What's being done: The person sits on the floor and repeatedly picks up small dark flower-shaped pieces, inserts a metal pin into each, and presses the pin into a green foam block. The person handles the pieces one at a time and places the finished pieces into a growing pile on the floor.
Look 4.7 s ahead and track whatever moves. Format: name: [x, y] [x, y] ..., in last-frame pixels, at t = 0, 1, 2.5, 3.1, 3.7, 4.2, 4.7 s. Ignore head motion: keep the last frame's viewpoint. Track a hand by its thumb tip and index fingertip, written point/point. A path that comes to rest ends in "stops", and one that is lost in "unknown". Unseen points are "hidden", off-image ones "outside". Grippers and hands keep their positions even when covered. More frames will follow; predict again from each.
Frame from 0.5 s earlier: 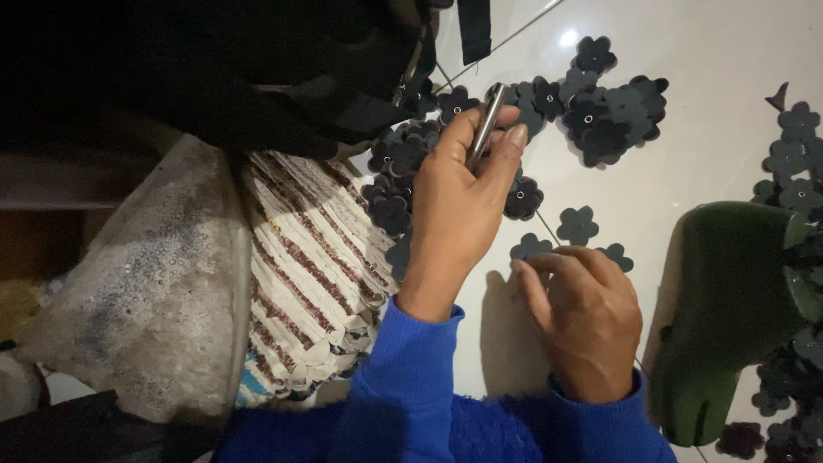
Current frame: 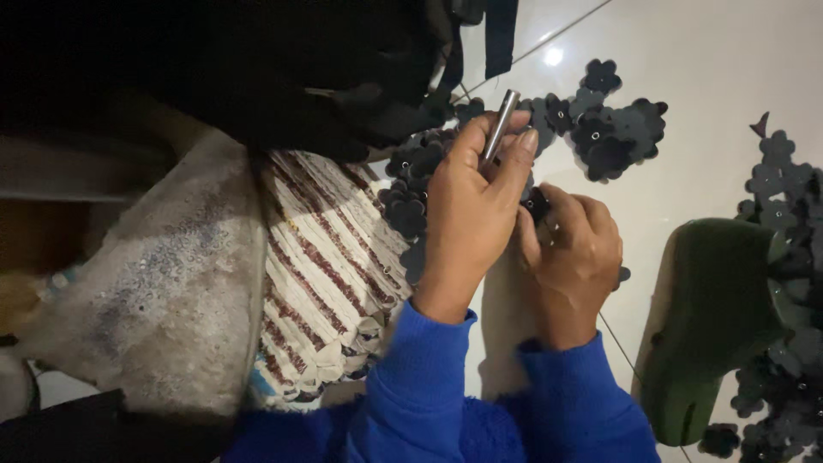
metal rod punch tool: [500, 125] [506, 126] [577, 199] [565, 191] [571, 229] [577, 240] [578, 248]
black flower piece with metal eyelet: [534, 203] [534, 203] [582, 221] [576, 211] [584, 250] [581, 265] hidden
left hand: [532, 136]/[524, 121] [542, 136]/[533, 116] [584, 219]/[576, 213] [575, 209]/[566, 203] [576, 251]/[566, 246] [579, 256]/[569, 255] [583, 265]/[573, 261]
right hand: [523, 213]/[548, 189] [524, 278]/[532, 267] [598, 258]/[604, 250] [519, 314]/[533, 304] [583, 282]/[593, 280] [582, 277]/[594, 271] [577, 279]/[593, 277]

